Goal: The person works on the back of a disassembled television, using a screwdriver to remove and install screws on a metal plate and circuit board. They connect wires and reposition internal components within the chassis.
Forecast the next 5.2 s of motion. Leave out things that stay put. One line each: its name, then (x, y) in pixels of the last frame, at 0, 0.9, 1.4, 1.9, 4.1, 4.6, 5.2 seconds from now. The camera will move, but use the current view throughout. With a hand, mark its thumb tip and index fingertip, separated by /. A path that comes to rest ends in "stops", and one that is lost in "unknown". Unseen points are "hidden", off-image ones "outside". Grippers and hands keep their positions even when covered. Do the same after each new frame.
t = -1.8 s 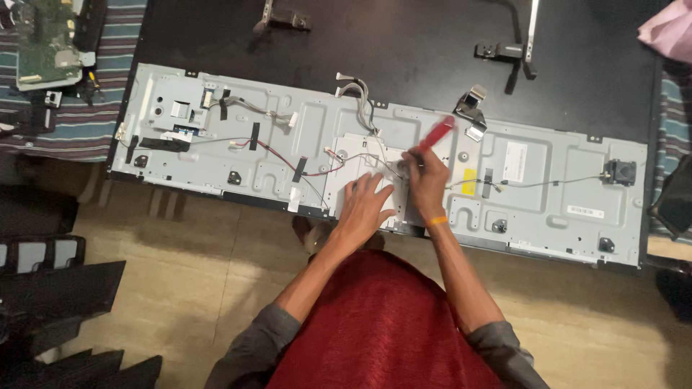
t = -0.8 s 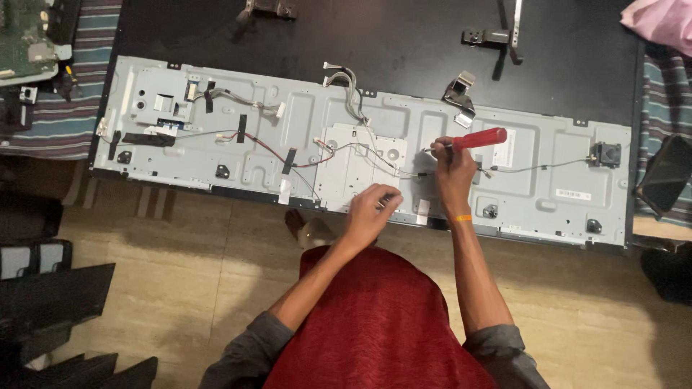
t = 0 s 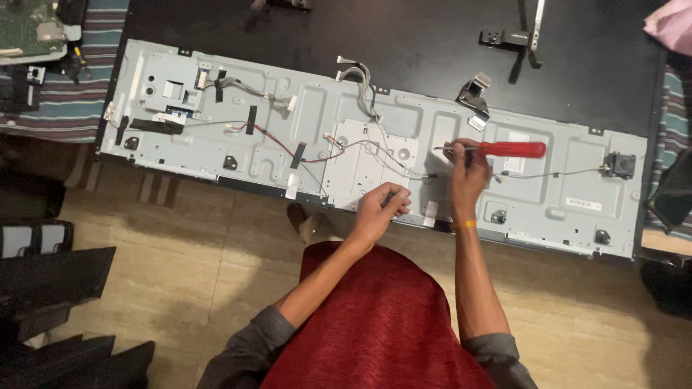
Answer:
red-handled screwdriver: (492, 149) (462, 190) (451, 183) (430, 161) (346, 151) (362, 144) (338, 137)
left hand: (404, 192)/(408, 195) (371, 183)/(384, 196) (370, 184)/(382, 184) (362, 174)/(374, 181) (374, 216)/(370, 202) (366, 204)/(361, 191) (359, 137)/(356, 136)
right hand: (458, 143)/(456, 141) (419, 186)/(414, 182) (405, 181)/(402, 178) (387, 170)/(385, 166) (348, 164)/(353, 160) (359, 163)/(362, 140) (369, 162)/(375, 138)

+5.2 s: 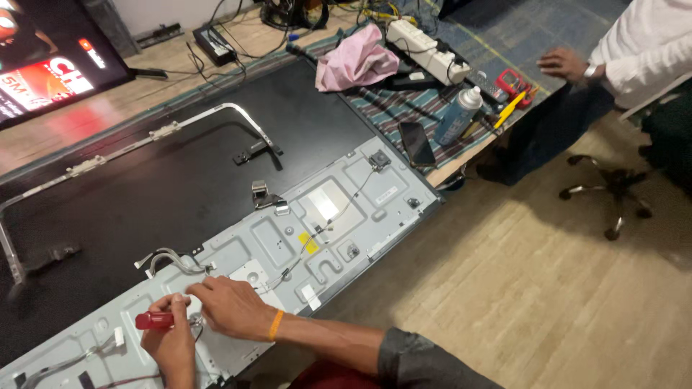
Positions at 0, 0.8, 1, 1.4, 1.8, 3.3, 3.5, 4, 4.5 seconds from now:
red-handled screwdriver: (160, 321) (152, 324) (149, 325) (143, 328) (146, 327) (165, 321) (168, 320) (170, 319) (168, 330)
left hand: (180, 303)/(179, 303) (213, 349)/(208, 338) (214, 344)/(206, 347) (215, 349)/(167, 308) (217, 342)/(177, 310) (204, 338)/(181, 316) (201, 337)/(179, 315) (197, 345)/(178, 322) (198, 347)/(179, 325)
right hand: (195, 320)/(183, 299) (146, 328)/(115, 299) (161, 312)/(137, 275) (146, 332)/(114, 297) (146, 327)/(118, 294) (156, 323)/(145, 288) (159, 321)/(146, 287) (172, 326)/(151, 295) (156, 331)/(147, 291)

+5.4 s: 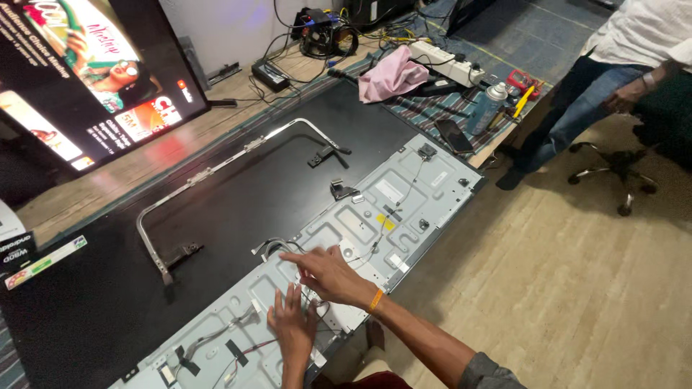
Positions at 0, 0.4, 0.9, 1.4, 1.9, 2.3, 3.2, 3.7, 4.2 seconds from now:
red-handled screwdriver: (306, 274) (302, 274) (298, 274) (294, 274) (303, 273) (327, 258) (363, 253) (342, 283) (330, 294)
left hand: (315, 304)/(298, 287) (315, 303)/(297, 287) (313, 304)/(298, 287) (313, 303)/(298, 285) (310, 300)/(294, 286) (309, 300)/(293, 286) (291, 292)/(297, 283) (284, 302)/(294, 304) (282, 305)/(293, 310)
right hand: (302, 281)/(285, 255) (297, 274)/(293, 253) (292, 284)/(284, 258) (294, 286)/(277, 260) (293, 279)/(292, 257) (316, 258)/(330, 238) (366, 254)/(382, 234) (349, 281)/(364, 258) (333, 299)/(338, 267)

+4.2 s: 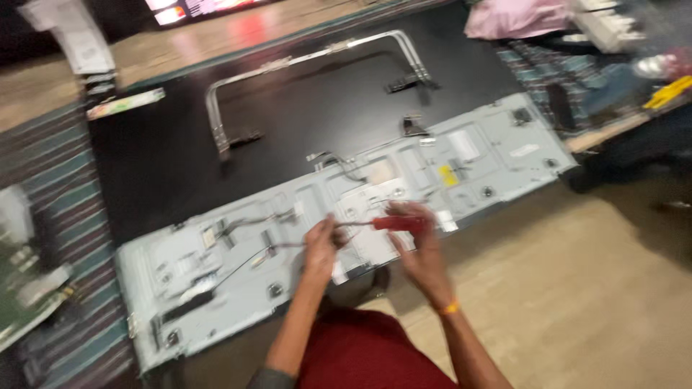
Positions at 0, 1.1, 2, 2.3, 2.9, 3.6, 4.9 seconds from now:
red-handled screwdriver: (387, 224) (375, 174) (365, 167) (368, 168) (368, 168) (365, 168) (371, 164)
left hand: (327, 218)/(334, 225) (360, 231)/(366, 234) (367, 232)/(368, 238) (366, 231)/(367, 235) (372, 172)/(371, 170) (366, 173)/(366, 170) (356, 174)/(357, 165)
right hand: (388, 229)/(406, 201) (372, 171)/(380, 144) (361, 167)/(365, 141) (359, 160)/(367, 132) (366, 160)/(357, 143) (355, 155)/(364, 147) (366, 162)/(361, 132)

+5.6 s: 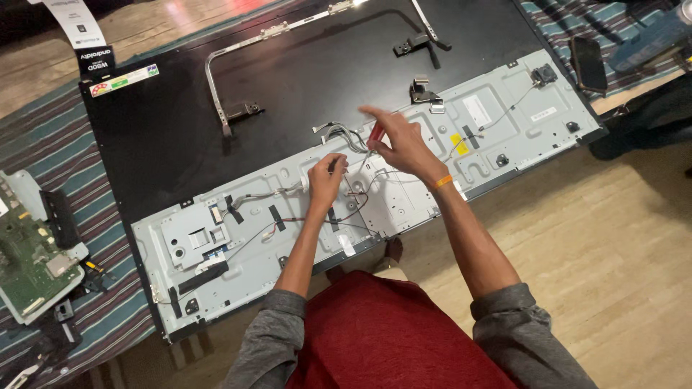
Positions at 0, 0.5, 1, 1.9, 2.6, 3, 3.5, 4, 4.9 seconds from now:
red-handled screwdriver: (373, 140) (371, 144) (351, 140) (427, 179) (410, 185) (435, 194) (427, 197) (428, 195) (421, 196)
left hand: (342, 157)/(344, 157) (421, 173)/(422, 163) (435, 145)/(435, 140) (350, 180)/(358, 183) (354, 185)/(361, 191) (351, 187)/(362, 193) (367, 198)/(373, 202) (413, 206)/(415, 199) (401, 217)/(408, 206)
right hand: (366, 143)/(363, 110) (360, 143)/(361, 108) (343, 147)/(352, 128) (438, 174)/(468, 155) (410, 189)/(439, 162) (430, 195)/(456, 169) (420, 199)/(434, 175) (416, 193)/(438, 177) (407, 205)/(412, 199)

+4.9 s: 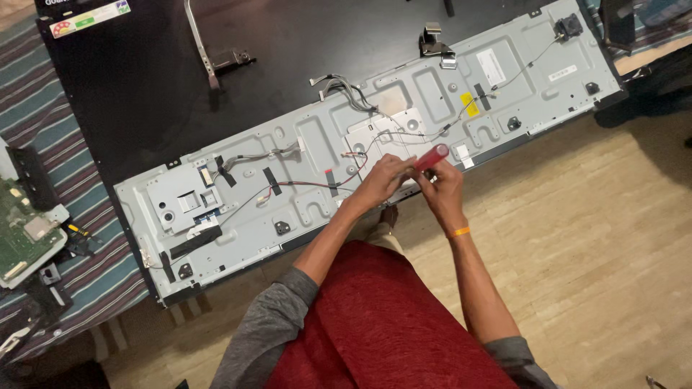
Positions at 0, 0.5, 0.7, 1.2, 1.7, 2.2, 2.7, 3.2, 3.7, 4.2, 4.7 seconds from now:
red-handled screwdriver: (425, 162) (421, 163) (429, 164) (433, 163) (428, 156) (420, 173) (420, 182) (420, 155) (419, 150) (411, 161) (413, 163)
left hand: (402, 184)/(411, 172) (407, 180)/(409, 168) (407, 180)/(412, 169) (410, 175)/(415, 158) (377, 142)/(384, 138) (415, 118)/(413, 112) (431, 100)/(429, 94) (407, 66)/(403, 63) (346, 166)/(342, 163) (345, 182)/(343, 177) (342, 191)/(341, 184)
right hand: (410, 172)/(416, 165) (411, 171)/(417, 164) (412, 167)/(422, 156) (437, 151)/(445, 133) (417, 154)/(430, 123) (407, 173)/(414, 146) (409, 190)/(413, 158) (407, 164)/(415, 122) (407, 159)/(407, 118) (403, 168)/(402, 130) (408, 165)/(400, 130)

